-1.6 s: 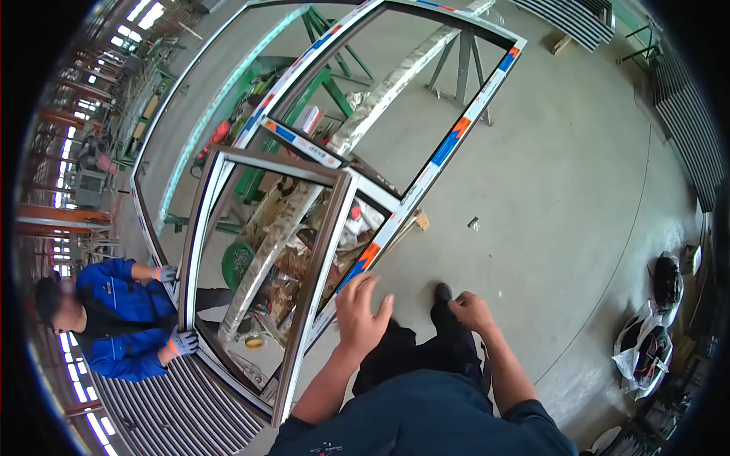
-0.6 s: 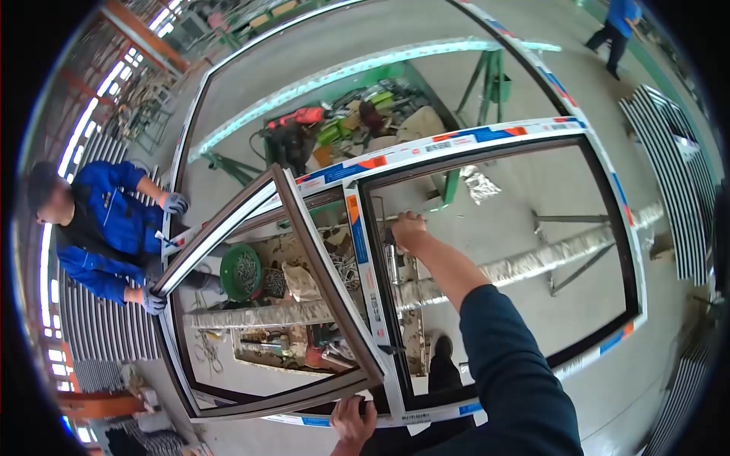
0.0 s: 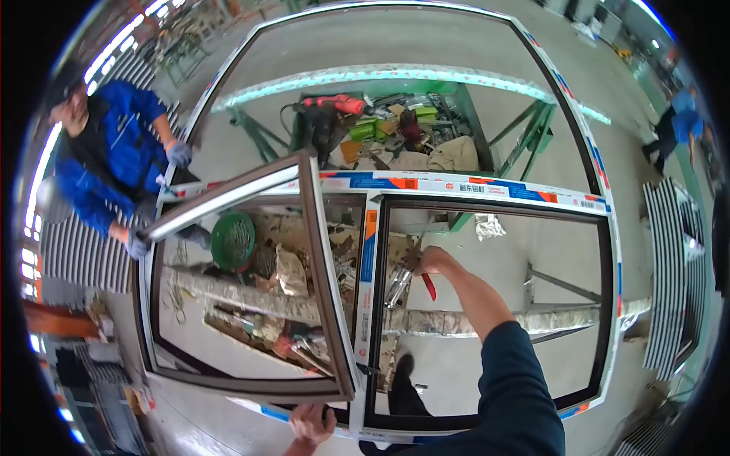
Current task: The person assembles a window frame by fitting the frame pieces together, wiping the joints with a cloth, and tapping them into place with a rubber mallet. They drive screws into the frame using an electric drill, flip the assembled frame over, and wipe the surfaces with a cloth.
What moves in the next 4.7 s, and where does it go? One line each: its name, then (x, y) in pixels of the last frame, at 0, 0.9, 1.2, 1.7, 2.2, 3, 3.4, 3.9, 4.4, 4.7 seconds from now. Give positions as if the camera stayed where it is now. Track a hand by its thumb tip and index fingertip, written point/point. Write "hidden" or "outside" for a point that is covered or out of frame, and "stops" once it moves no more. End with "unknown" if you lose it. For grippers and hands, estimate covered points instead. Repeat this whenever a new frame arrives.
caulking gun with red trigger: (401, 280) (490, 259) (567, 325) (418, 450) outside (104, 347) (72, 256) (77, 236) (76, 241) (72, 244)
left hand: (329, 412)/(323, 408) (329, 413)/(322, 413) (327, 422)/(322, 418) (259, 359)/(262, 351) (253, 438)/(282, 417) (191, 373)/(194, 351) (145, 358)/(136, 356) (142, 355)/(137, 351) stops
right hand: (416, 275)/(426, 266) (521, 267)/(527, 262) (600, 372)/(595, 375) outside outside (169, 450)/(167, 400) (79, 254)/(89, 243) (79, 225)/(88, 221) (79, 232)/(88, 227) (75, 235)/(81, 234)

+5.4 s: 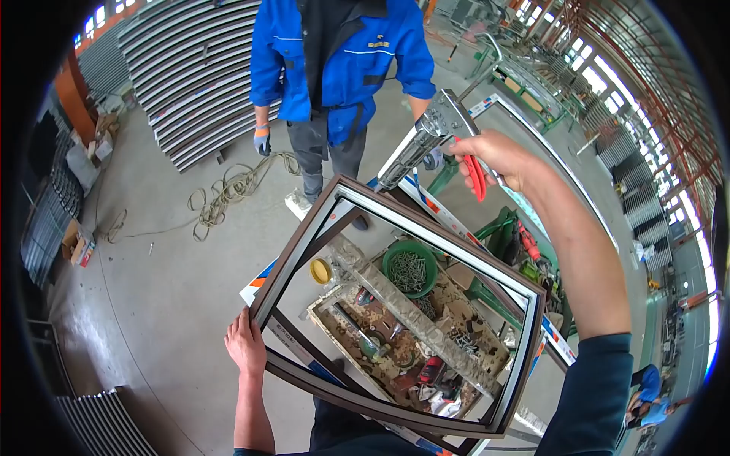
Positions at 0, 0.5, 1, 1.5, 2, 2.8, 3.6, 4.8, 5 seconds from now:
caulking gun with red trigger: (422, 139) (519, 198) (578, 249) (601, 272) (606, 278) (611, 296) (598, 334) (604, 342) (598, 384)
small brown and white window sash: (394, 308) (395, 313) (391, 322) (388, 322) (389, 322) (389, 318) (392, 314) (402, 319) (406, 310)
left hand: (252, 323)/(246, 309) (253, 322)/(246, 308) (250, 319)/(242, 307) (245, 317)/(237, 304) (244, 316)/(236, 304) (243, 314)/(235, 303) (242, 312)/(234, 300) (326, 329)/(325, 313) (434, 401)/(439, 395)
right hand: (452, 147)/(458, 161) (546, 211)/(553, 223) (597, 262)/(600, 274) (614, 283)/(618, 297) (619, 288)/(621, 303) (621, 307)/(619, 320) (596, 348)/(587, 356) (609, 356)/(603, 370) (600, 403)/(594, 417)

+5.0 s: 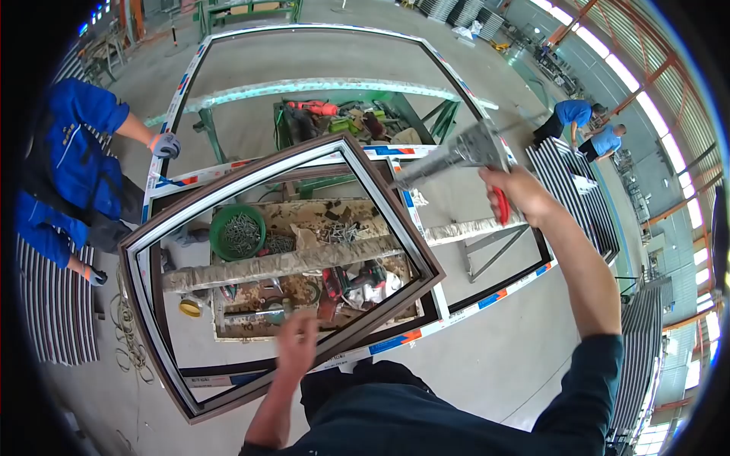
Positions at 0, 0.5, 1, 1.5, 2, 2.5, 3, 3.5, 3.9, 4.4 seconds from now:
caulking gun with red trigger: (454, 156) (536, 276) (538, 311) (530, 309) (440, 380) (245, 434) (189, 446) (169, 427) (114, 359) (76, 279)
left hand: (312, 323)/(311, 314) (463, 279)/(481, 286) (477, 286)/(483, 291) (462, 285)/(472, 287) (359, 355)/(380, 348) (211, 426)/(222, 412) (177, 437)/(181, 423) (164, 426)/(168, 413) (200, 449)/(207, 430) outside
right hand: (482, 170)/(494, 190) (558, 302)/(559, 314) (557, 340)/(557, 350) (551, 337)/(551, 347) (496, 394)/(492, 393) (316, 455)/(314, 454) outside outside/(180, 444) (118, 391)/(131, 397) (75, 294)/(84, 292)

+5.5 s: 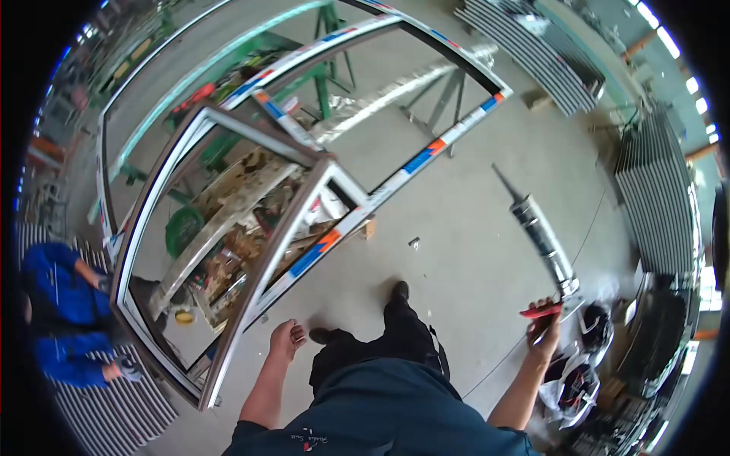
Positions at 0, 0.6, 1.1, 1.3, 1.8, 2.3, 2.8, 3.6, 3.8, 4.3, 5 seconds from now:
caulking gun with red trigger: (547, 251) (411, 219) (383, 217) (383, 217) hidden hidden hidden hidden hidden hidden hidden
small brown and white window sash: (228, 245) (228, 245) (228, 245) (228, 245) (228, 245) (178, 210) (119, 221) (149, 190) (172, 215) (195, 255) (217, 255)
left hand: (291, 322)/(295, 323) (378, 286)/(389, 289) (378, 283)/(386, 285) (386, 300)/(390, 303) (323, 222)/(319, 210) (305, 201)/(296, 194) (174, 40)/(186, 44) (237, 53)/(236, 84) (253, 98)/(263, 113) (255, 142)/(261, 160) (274, 141)/(280, 155)
right hand: (560, 312)/(548, 297) (414, 235)/(407, 234) (394, 234)/(393, 244) (433, 262)/(431, 268) (400, 198)/(391, 203) (344, 168)/(342, 136) (282, 73)/(318, 5) (273, 64)/(294, 54) (258, 85)/(274, 83) (396, 144)/(402, 137) (398, 140)/(403, 136)

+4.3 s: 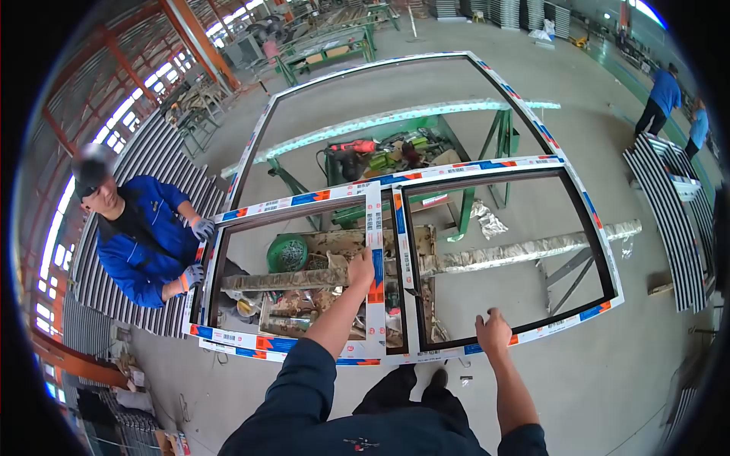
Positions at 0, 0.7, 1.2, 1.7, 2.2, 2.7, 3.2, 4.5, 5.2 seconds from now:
small brown and white window sash: (287, 271) (305, 279) (311, 288) (313, 288) (315, 289) (326, 289) (343, 284) (324, 296) (348, 284)
off-white wiping cloth: hidden hidden (336, 261) (336, 261) (336, 261) (336, 261) hidden (335, 252) (209, 300)
left hand: (367, 246)/(367, 259) (385, 250)/(387, 261) (385, 248)/(389, 262) (389, 252)/(387, 260) (389, 258)/(385, 262) (373, 272)/(366, 269) (287, 323)/(286, 329) (331, 250)/(331, 249) (191, 286)/(189, 278)
right hand: (477, 316)/(488, 310) (479, 315)/(486, 314) (400, 312)/(428, 290) (388, 307)/(421, 280) (397, 229)/(415, 232) (399, 229)/(419, 225) (413, 223)/(420, 216) (387, 220)/(415, 232) (403, 220)/(426, 229)

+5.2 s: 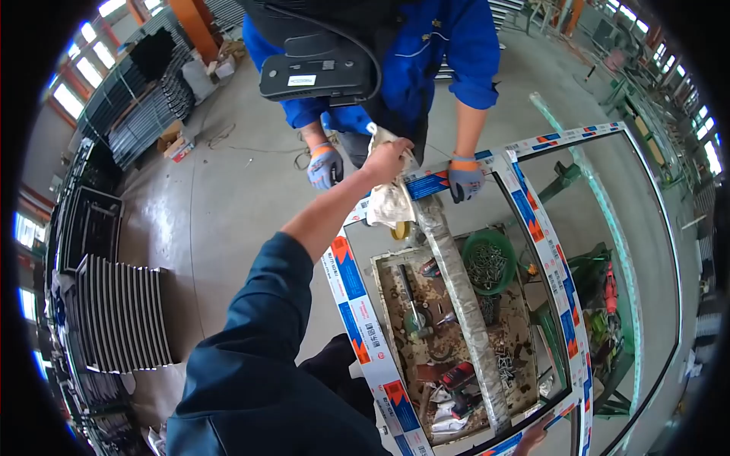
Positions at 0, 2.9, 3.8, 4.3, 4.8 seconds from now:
small brown and white window sash: (462, 313) hidden (452, 311) (449, 313) (466, 339)
off-white wiping cloth: (389, 192) hidden (321, 216) (228, 204) (274, 206)

